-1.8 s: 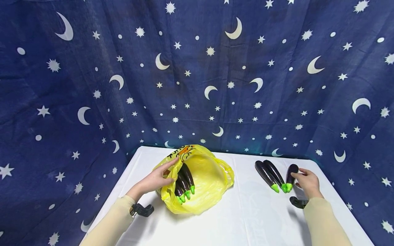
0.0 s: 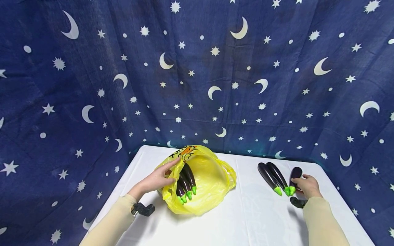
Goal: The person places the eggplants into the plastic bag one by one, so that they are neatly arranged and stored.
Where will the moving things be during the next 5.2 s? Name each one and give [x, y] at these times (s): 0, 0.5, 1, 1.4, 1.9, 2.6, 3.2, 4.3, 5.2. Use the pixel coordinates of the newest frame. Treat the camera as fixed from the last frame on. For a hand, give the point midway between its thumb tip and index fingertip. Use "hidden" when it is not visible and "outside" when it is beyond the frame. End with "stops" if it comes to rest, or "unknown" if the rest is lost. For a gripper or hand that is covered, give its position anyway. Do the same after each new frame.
dark purple eggplant with green stem: [295, 180] [295, 180] [300, 177] [300, 174] [301, 172] [296, 168] [287, 165] [267, 162] [252, 164]
right hand: [302, 180] [303, 180] [308, 177] [309, 173] [310, 171] [304, 168] [293, 164] [273, 159] [258, 161]

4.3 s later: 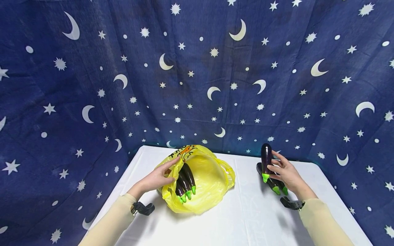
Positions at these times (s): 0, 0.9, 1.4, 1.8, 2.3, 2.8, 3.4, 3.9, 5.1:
dark purple eggplant with green stem: [266, 161] [251, 163] [244, 165] [237, 168] [227, 172] [214, 177] [200, 178] [197, 170] [195, 172]
right hand: [272, 158] [257, 161] [250, 163] [242, 165] [231, 169] [218, 174] [203, 174] [200, 168] [197, 169]

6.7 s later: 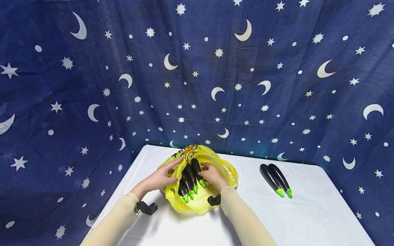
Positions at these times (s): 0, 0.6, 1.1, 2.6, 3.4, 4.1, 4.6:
right hand: [200, 169] [201, 169] [201, 172] [265, 164] [283, 168] [290, 171] [287, 173]

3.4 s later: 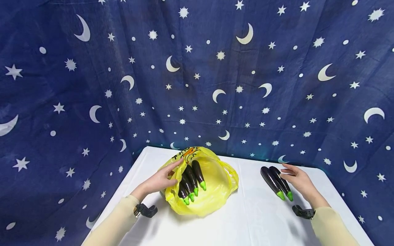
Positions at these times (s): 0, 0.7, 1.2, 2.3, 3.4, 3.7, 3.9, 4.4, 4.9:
right hand: [284, 170] [291, 174] [288, 175] [288, 180] stops

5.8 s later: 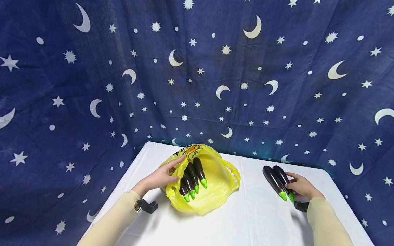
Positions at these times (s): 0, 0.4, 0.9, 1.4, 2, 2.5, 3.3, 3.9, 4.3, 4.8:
dark purple eggplant with green stem: [283, 181] [289, 179] [289, 173] [284, 170] [273, 168] [264, 166] [250, 168] [240, 171] [233, 173] [222, 176]
right hand: [288, 181] [294, 178] [294, 173] [290, 170] [278, 167] [270, 166] [256, 167] [245, 170] [238, 172] [227, 176]

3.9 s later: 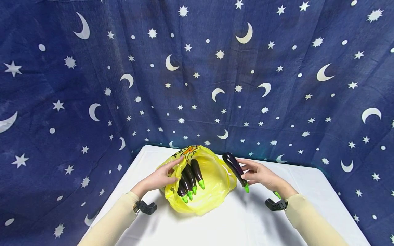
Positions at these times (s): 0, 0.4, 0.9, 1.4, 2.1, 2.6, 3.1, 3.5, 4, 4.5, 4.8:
dark purple eggplant with green stem: [236, 170] [229, 172] [218, 176] [208, 178] [202, 172] [203, 166] stops
right hand: [241, 169] [234, 171] [223, 176] [212, 179] [204, 171] [205, 166] stops

